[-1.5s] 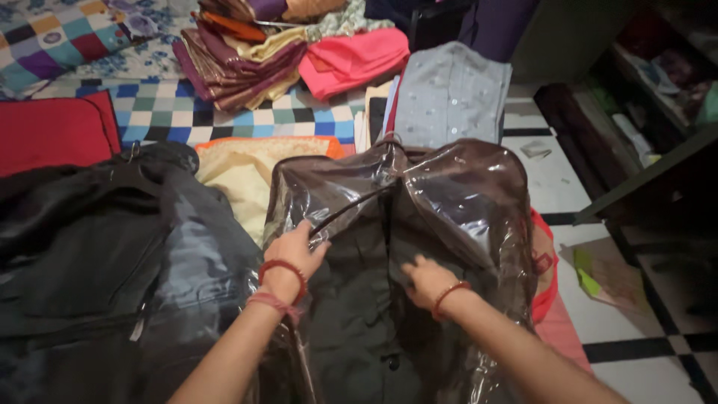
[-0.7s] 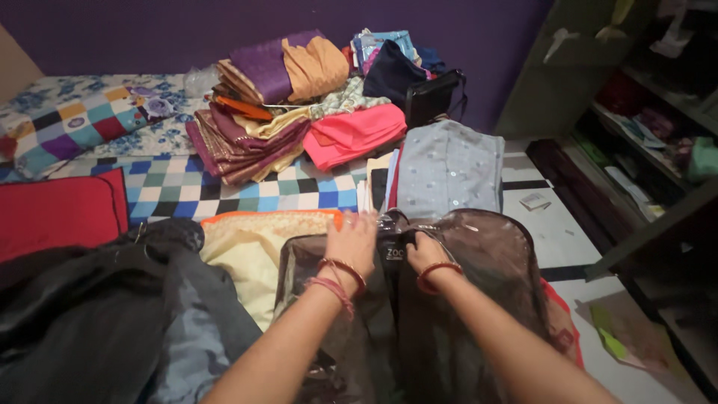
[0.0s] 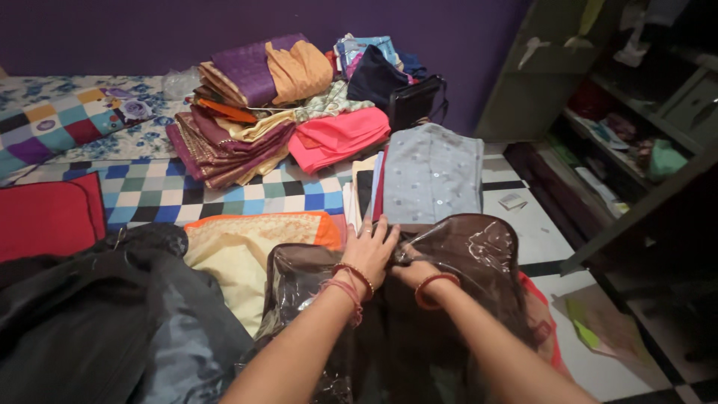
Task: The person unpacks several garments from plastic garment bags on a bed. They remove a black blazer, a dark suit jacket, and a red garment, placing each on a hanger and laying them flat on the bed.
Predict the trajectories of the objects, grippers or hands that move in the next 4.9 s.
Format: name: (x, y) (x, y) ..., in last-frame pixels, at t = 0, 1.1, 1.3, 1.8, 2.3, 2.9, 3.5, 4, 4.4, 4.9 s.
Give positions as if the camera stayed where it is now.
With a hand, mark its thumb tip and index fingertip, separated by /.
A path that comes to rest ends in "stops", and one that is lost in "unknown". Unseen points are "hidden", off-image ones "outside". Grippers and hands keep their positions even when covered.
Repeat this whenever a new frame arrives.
brown and clear plastic garment bag: (398, 303) (411, 330) (406, 338) (402, 376) outside outside (379, 303) hidden hidden hidden
dark suit jacket on a ZOOP hanger: (398, 342) (410, 376) (411, 386) outside hidden hidden hidden hidden hidden hidden
left hand: (381, 265)/(394, 226) (364, 248)/(363, 244) (363, 256)/(365, 247) (331, 280)/(326, 254) (303, 291)/(337, 279) (327, 247)/(301, 215) (302, 267)/(293, 258) (440, 294)/(364, 241) (322, 180)/(310, 125) outside
right hand: (388, 268)/(391, 241) (400, 264)/(404, 266) (422, 249)/(421, 247) (419, 305)/(417, 296) (535, 229)/(523, 220) outside/(695, 120) outside outside/(450, 43) (425, 157)/(422, 33) (536, 78)/outside

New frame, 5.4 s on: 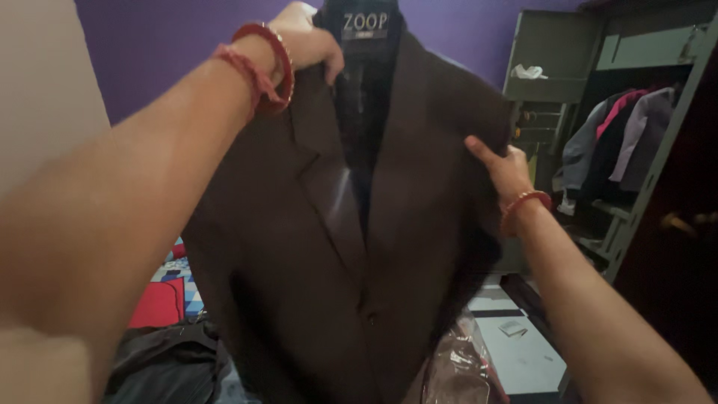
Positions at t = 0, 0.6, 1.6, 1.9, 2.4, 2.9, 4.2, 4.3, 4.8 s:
dark suit jacket on a ZOOP hanger: (359, 247) (395, 267) (365, 333) (389, 337) (411, 356) (400, 400) outside outside outside
left hand: (327, 72)/(316, 35) (383, 77)/(376, 36) (356, 200)/(352, 147) (299, 235)/(294, 171) (308, 186)/(303, 118) (342, 308)/(340, 279) outside outside outside
right hand: (470, 141)/(481, 142) (523, 153)/(524, 176) (464, 249)/(473, 215) (500, 228)/(510, 189) (603, 225)/(618, 170) (477, 322)/(486, 288) outside outside outside

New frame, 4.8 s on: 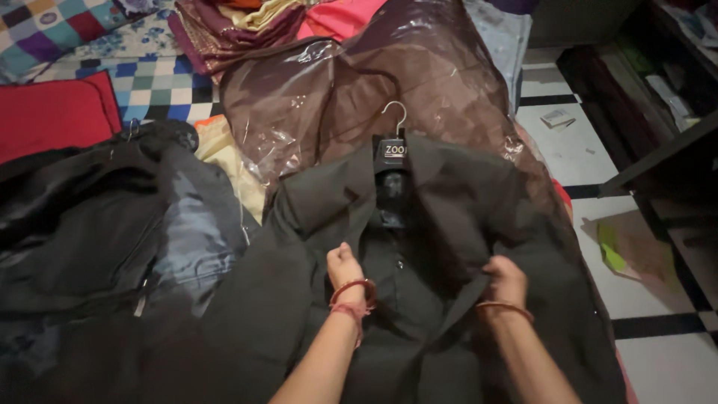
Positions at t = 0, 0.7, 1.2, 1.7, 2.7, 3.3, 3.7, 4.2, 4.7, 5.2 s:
dark suit jacket on a ZOOP hanger: (409, 303) (407, 300) (377, 304) (404, 317) (406, 316) (406, 322) (404, 319) (406, 315) (408, 322) (393, 323)
left hand: (342, 245)/(345, 251) (394, 304)/(380, 272) (339, 367)/(332, 344) (343, 381)/(348, 369) (411, 340)/(406, 338) (408, 345)/(403, 340) (411, 360)/(411, 354) (413, 352)/(402, 338) (370, 354)/(364, 355) outside/(400, 400)
right hand: (491, 264)/(496, 271) (401, 284)/(401, 268) (381, 351)/(391, 318) (421, 348)/(429, 330) (423, 345)/(430, 347) (418, 346)/(421, 342) (413, 336)/(415, 348) (419, 324)/(420, 338) (469, 325)/(468, 339) outside

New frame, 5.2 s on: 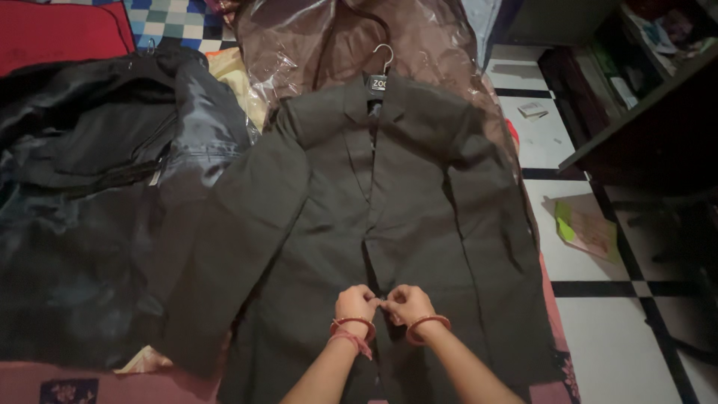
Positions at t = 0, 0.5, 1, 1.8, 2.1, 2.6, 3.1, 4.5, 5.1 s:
dark suit jacket on a ZOOP hanger: (372, 236) (371, 234) (366, 240) (366, 246) (366, 236) (372, 235) (368, 236) (408, 163) (408, 163)
left hand: (378, 300)/(371, 296) (379, 298)/(376, 300) (383, 301)/(376, 299) (378, 311)/(374, 303) (363, 294)/(358, 290) (261, 270)/(266, 243) (315, 314)/(320, 298) (70, 246)/(100, 230) outside
right hand: (386, 303)/(389, 303) (384, 295)/(392, 294) (389, 297)/(389, 296) (383, 297)/(387, 310) (397, 289)/(397, 300) (524, 264)/(528, 259) (380, 298)/(397, 292) (197, 229)/(196, 232) (91, 170)/(91, 175)

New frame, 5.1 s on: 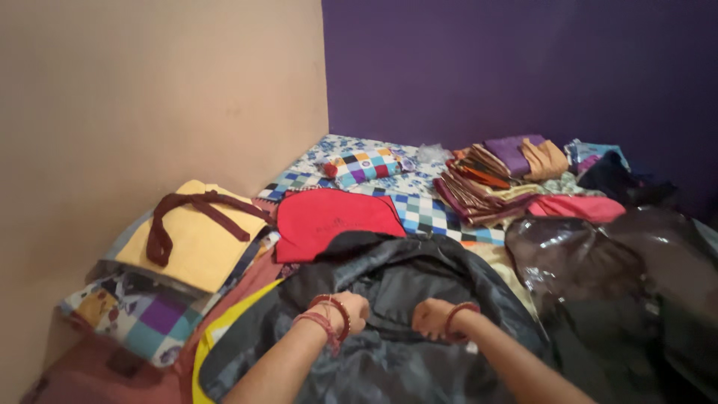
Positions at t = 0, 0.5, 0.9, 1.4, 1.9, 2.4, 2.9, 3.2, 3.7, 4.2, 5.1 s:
red Bonsoir garment bag: (334, 221) (334, 221) (334, 221) (333, 222) (336, 224) (338, 157) (343, 215) (381, 257) (373, 242) (361, 319) (367, 325)
left hand: (356, 323)/(363, 317) (325, 256)/(320, 258) (319, 244)/(321, 244) (320, 270)/(330, 253) (329, 241)/(329, 244) (321, 110)/(323, 113) (351, 175)/(356, 168) (347, 163)/(362, 150) (339, 158)/(354, 150) (341, 224)/(346, 223) (311, 352)/(320, 344)
right hand: (423, 328)/(418, 331) (352, 279)/(350, 265) (335, 250)/(339, 239) (332, 268)/(340, 257) (337, 272)/(342, 262) (350, 231)/(359, 225) (383, 171)/(377, 180) (381, 198)/(379, 183) (402, 200)/(388, 186) (403, 240)/(399, 239) outside

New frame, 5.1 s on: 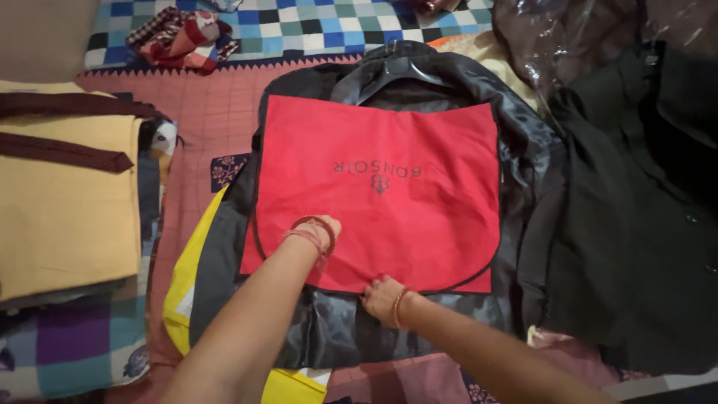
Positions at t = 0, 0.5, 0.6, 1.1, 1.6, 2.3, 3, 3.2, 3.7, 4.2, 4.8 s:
red Bonsoir garment bag: (376, 196) (387, 209) (379, 205) (393, 142) (397, 77) (389, 89) (373, 137) (373, 134) (371, 130) (381, 108) (391, 94)
left hand: (323, 251)/(327, 237) (338, 193)/(330, 187) (351, 137)/(333, 137) (349, 3)/outside outside (330, 62)/(341, 24) (359, 144)/(362, 141) (319, 124)/(321, 121) (302, 110)/(312, 91) (329, 66)/(332, 46) (312, 34)/(316, 25)
right hand: (382, 315)/(368, 300) (407, 212)/(406, 207) (420, 144)/(425, 147) outside outside outside (397, 147)/(379, 136) (423, 138)/(422, 137) (425, 131)/(423, 134) (376, 77)/(377, 63) (385, 62)/(408, 56)

